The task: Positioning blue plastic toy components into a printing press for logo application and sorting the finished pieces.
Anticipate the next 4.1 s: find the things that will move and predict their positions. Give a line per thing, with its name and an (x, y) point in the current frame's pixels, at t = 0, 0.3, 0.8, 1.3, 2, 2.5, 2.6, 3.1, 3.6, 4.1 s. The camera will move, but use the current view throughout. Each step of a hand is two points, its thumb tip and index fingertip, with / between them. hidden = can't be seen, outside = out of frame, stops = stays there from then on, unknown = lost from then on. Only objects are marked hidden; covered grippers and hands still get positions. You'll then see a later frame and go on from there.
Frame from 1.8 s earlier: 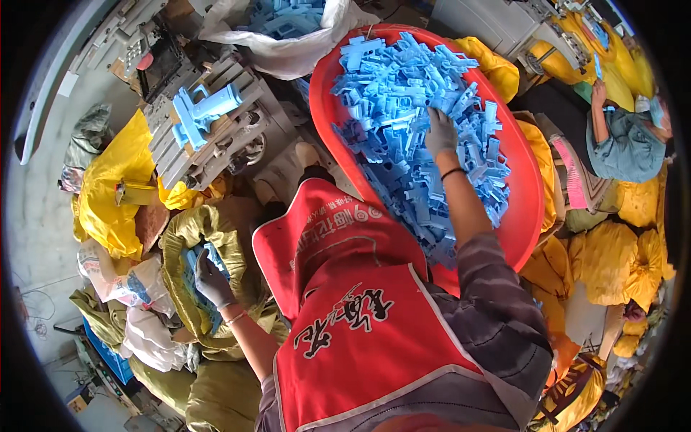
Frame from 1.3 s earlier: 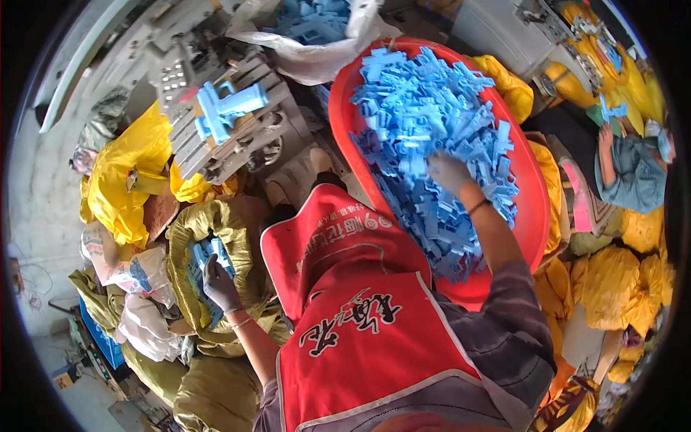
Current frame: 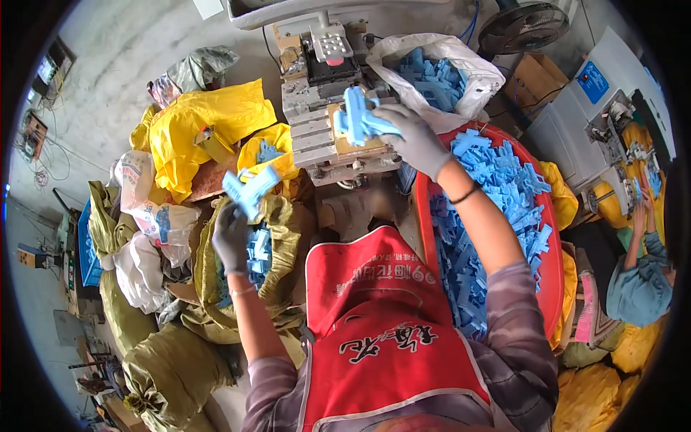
blue toy pistol shell: (249, 191) (239, 244) hidden hidden hidden hidden hidden hidden hidden hidden
blue toy pistol shell: (363, 119) (362, 127) (362, 127) (362, 127) (362, 127) (362, 127) (362, 127) (251, 211) (242, 248) hidden
blue toy pistol shell: hidden hidden hidden (484, 248) (472, 258) (487, 221) (484, 200) (356, 123) (350, 125) (336, 120)
left hand: (242, 213)/(235, 205) (222, 262)/(213, 254) (261, 243)/(259, 236) (261, 247)/(261, 240) (273, 209)/(272, 199) (338, 138)/(335, 118) (337, 137)/(332, 121) (240, 232)/(234, 227) (231, 268)/(228, 267) (212, 282)/(212, 281)
right hand: (385, 138)/(374, 113) (411, 152)/(405, 127) (462, 255)/(467, 240) (502, 233)/(501, 224) (480, 278)/(484, 261) (499, 244)/(502, 231) (499, 219)/(500, 206) (379, 134)/(373, 117) (378, 136)/(370, 120) (494, 230)/(496, 224)

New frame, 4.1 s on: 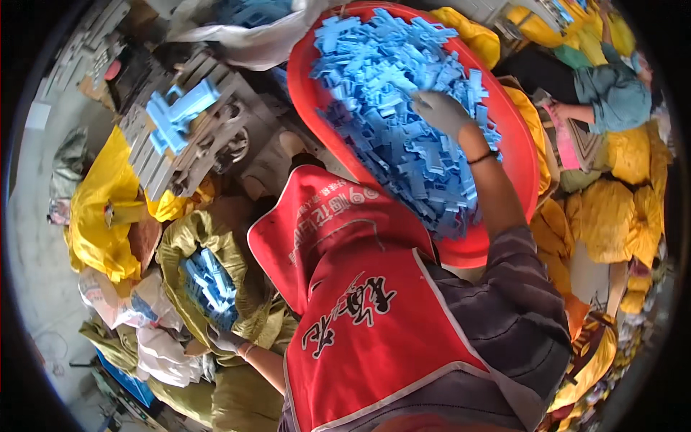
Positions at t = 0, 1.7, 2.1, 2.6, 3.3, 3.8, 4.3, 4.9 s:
blue toy pistol shell: (177, 116) (183, 108) (160, 92) hidden hidden hidden hidden hidden
blue toy pistol shell: hidden (306, 47) (209, 45) (213, 68) (346, 70) (270, 76) (202, 104) (177, 114)
left hand: (206, 324)/(206, 322) (170, 148)/(160, 138) (167, 145)/(138, 141) (142, 132)/(134, 128) (154, 319)/(142, 302) (178, 331)/(168, 323) (204, 301)/(195, 294) (233, 275)/(227, 268)
right hand: (410, 105)/(410, 97) (341, 80)/(333, 50) (240, 66)/(234, 42) (260, 78)/(245, 51) (373, 116)/(366, 85) (316, 93)/(300, 66) (250, 100)/(227, 80) (219, 95)/(188, 92)

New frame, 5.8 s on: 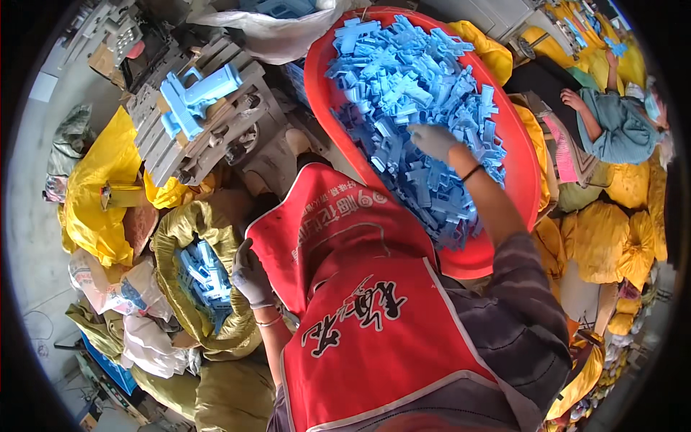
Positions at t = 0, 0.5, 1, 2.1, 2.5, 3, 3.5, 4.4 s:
blue toy pistol shell: (194, 98) (194, 98) (194, 98) (152, 109) (127, 197) (108, 205) hidden hidden
blue toy pistol shell: hidden hidden (417, 160) (298, 53) (189, 96) stops
left hand: (249, 250)/(249, 240) (265, 250)/(264, 238) (227, 241)/(224, 231) (157, 146)/(139, 136) (143, 222)/(131, 219) (126, 221)/(118, 223) (260, 188)/(257, 182) (324, 171)/(317, 164)
right hand: (412, 136)/(406, 129) (376, 131)/(371, 112) (429, 148)/(420, 139) (353, 55)/(343, 37) (226, 82)/(222, 69) (337, 109)/(329, 90) (418, 233)/(417, 228) (421, 249)/(425, 235)

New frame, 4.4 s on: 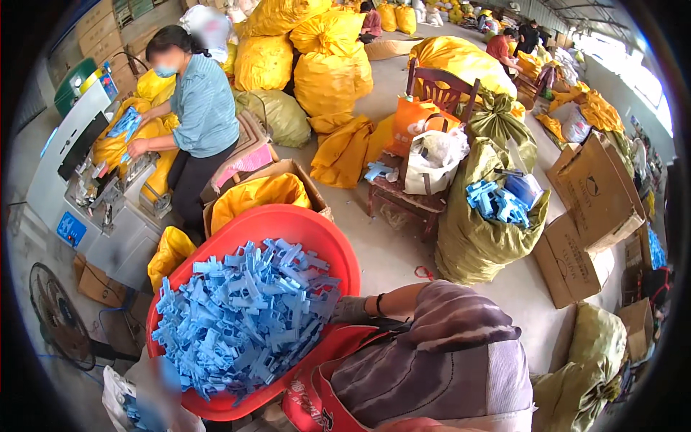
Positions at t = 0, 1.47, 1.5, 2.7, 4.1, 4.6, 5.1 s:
blue toy pistol shell: hidden hidden hidden (250, 349) outside outside outside
left hand: (288, 403)/(285, 406) outside outside outside outside outside (352, 409)/(353, 408)
right hand: (343, 324)/(329, 322) (226, 339)/(221, 326) (224, 343)/(219, 331) (262, 334)/(235, 338) outside (219, 413)/(208, 414) (247, 364)/(229, 367)

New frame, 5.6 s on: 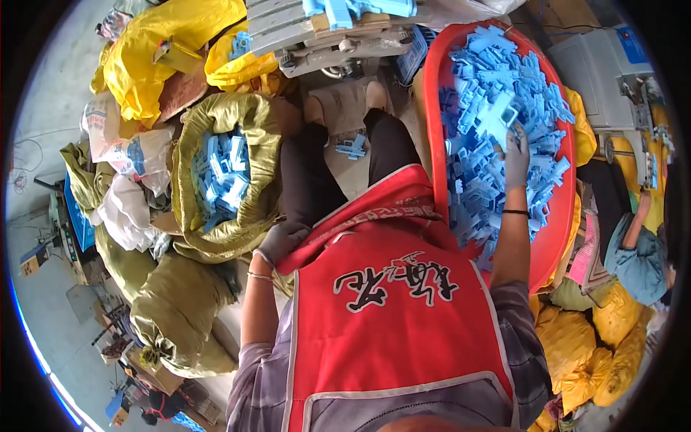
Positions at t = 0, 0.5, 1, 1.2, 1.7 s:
blue toy pistol shell: (351, 8) (351, 8) (351, 8) (351, 8) outside
blue toy pistol shell: (497, 117) (499, 142) (491, 139) (488, 137) (493, 65)
left hand: (306, 232)/(307, 229) (266, 219)/(264, 212) (247, 153)/(245, 143) (245, 110)/(243, 95) (317, 15)/outside
right hand: (506, 134)/(511, 125) (511, 156)/(517, 148) (504, 157)/(512, 144) (502, 156)/(510, 144) (512, 101)/(514, 86)

